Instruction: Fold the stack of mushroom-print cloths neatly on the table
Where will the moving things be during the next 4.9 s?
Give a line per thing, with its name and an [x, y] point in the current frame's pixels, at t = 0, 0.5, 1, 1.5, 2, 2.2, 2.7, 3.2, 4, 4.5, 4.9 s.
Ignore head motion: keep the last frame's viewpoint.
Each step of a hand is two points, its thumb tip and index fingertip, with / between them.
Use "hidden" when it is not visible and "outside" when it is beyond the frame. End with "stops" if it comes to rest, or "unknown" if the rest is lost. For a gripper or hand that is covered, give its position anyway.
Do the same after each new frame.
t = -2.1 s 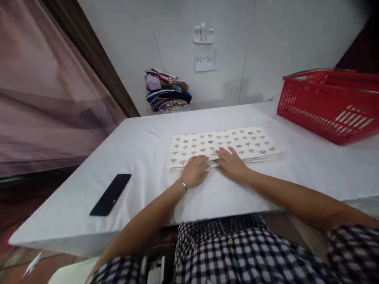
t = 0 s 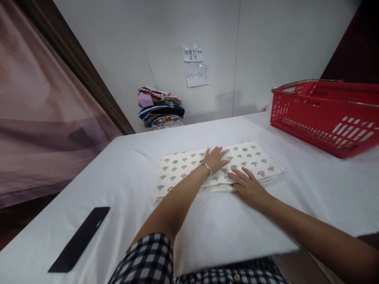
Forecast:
folded cream mushroom-print cloth: [213, 167] [210, 167] [213, 168] [213, 169] [215, 170] [217, 171] stops
left hand: [228, 162]/[225, 154] [224, 171]/[222, 163] [208, 196]/[213, 191] [204, 188]/[204, 187] [200, 190]/[203, 186] [187, 191]/[189, 186] [171, 187]/[174, 188] [172, 188]/[174, 190] [168, 187]/[170, 189] stops
right hand: [236, 188]/[236, 192] [241, 188]/[238, 187] [258, 188]/[254, 184] [244, 183]/[239, 180] [239, 187]/[234, 183] [220, 196]/[217, 194] [203, 193]/[203, 192] [199, 195]/[198, 194] [188, 199]/[188, 198] [179, 202]/[178, 200] [175, 202]/[174, 201]

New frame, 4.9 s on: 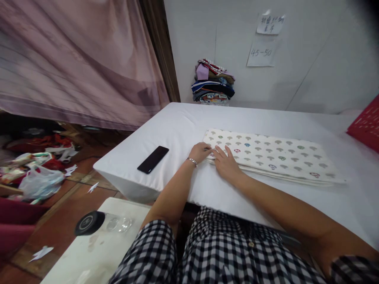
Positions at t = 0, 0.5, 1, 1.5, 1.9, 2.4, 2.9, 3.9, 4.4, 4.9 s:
folded cream mushroom-print cloth: [265, 154] [263, 152] [262, 152] [261, 151] [262, 151] [259, 148] [257, 148] [263, 154] [261, 154] [259, 152]
left hand: [212, 150]/[212, 151] [211, 150]/[212, 150] [210, 151]/[211, 150] [229, 163]/[228, 159] [227, 159]/[227, 161] [227, 158]/[220, 163] [224, 156]/[215, 159] [229, 146]/[225, 138] [206, 140]/[204, 138] [204, 141]/[204, 143]
right hand: [217, 162]/[214, 161] [216, 164]/[212, 162] [234, 177]/[226, 167] [274, 171]/[268, 167] [276, 174]/[270, 172] [281, 174]/[273, 172] [315, 176]/[306, 173] [259, 159]/[254, 151] [269, 147]/[268, 141] [240, 131]/[238, 134]

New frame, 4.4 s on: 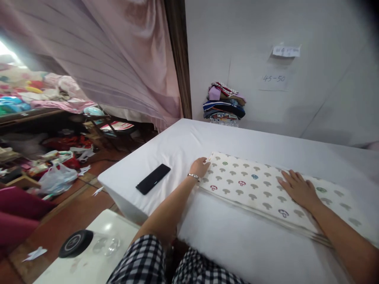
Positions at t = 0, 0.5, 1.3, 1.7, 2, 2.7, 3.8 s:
folded cream mushroom-print cloth: [272, 189] [269, 188] [263, 189] stops
left hand: [210, 163]/[208, 161] [208, 165]/[208, 167] [209, 167]/[209, 168] [209, 166]/[210, 169] [207, 166]/[209, 169] [207, 166]/[208, 170] [206, 167]/[206, 166]
right hand: [281, 181]/[281, 174] [248, 159]/[246, 161] [214, 153]/[215, 155] [213, 155]/[213, 156] [211, 154]/[211, 156] [209, 157]/[209, 159] [209, 160]/[210, 154]

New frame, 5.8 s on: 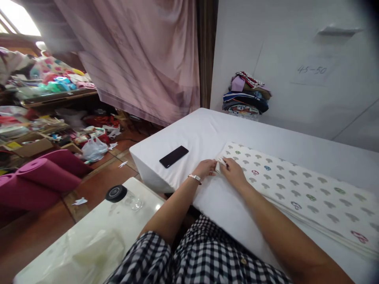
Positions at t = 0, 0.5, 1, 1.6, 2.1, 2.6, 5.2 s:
folded cream mushroom-print cloth: [286, 181] [286, 181] [285, 181] [278, 177] [274, 175] [278, 177] [275, 180]
left hand: [217, 160]/[218, 164] [214, 170]/[214, 161] [213, 165]/[213, 160] [213, 163]/[212, 157] [216, 164]/[214, 156] [219, 163]/[213, 161] [231, 141]/[224, 144]
right hand: [221, 164]/[220, 162] [221, 170]/[216, 169] [220, 171]/[216, 170] [270, 198]/[262, 190] outside [378, 232]/outside [353, 179]/[363, 187]

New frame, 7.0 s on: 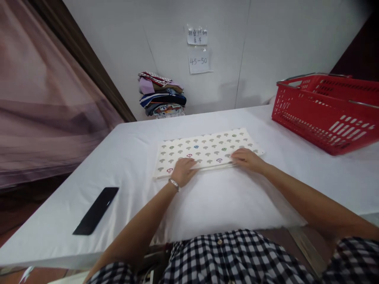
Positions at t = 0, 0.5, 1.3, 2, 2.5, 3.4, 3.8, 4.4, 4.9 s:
left hand: [196, 168]/[196, 163] [206, 167]/[206, 167] [211, 170]/[210, 164] [210, 165]/[211, 164] [210, 166]/[212, 164] [214, 167]/[213, 166] [214, 168]/[216, 161] [212, 166]/[216, 166] [215, 168]/[215, 169]
right hand: [235, 159]/[231, 158] [236, 161]/[231, 161] [236, 161]/[231, 161] [236, 163]/[231, 161] [236, 161]/[231, 161] [237, 163]/[231, 162] [237, 160]/[231, 159] [238, 162]/[234, 164] [239, 164]/[235, 165]

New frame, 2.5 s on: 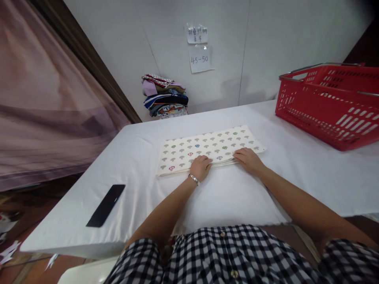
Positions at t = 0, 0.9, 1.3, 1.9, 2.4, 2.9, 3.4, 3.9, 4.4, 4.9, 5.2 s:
left hand: [211, 164]/[213, 162] [214, 164]/[214, 163] [215, 165]/[217, 159] [213, 163]/[217, 164] [215, 165]/[216, 166] [215, 163]/[218, 160] [218, 159]/[219, 157] [218, 158]/[221, 158] [220, 161]/[222, 161] [220, 162]/[221, 162] [201, 165]/[204, 162]
right hand: [236, 158]/[232, 158] [237, 160]/[232, 159] [238, 158]/[232, 156] [238, 159]/[235, 161] [239, 161]/[235, 162] [239, 158]/[234, 158] [242, 157]/[236, 154] [251, 146]/[246, 145] [254, 154]/[247, 152] [235, 168]/[230, 156] [237, 169]/[232, 156]

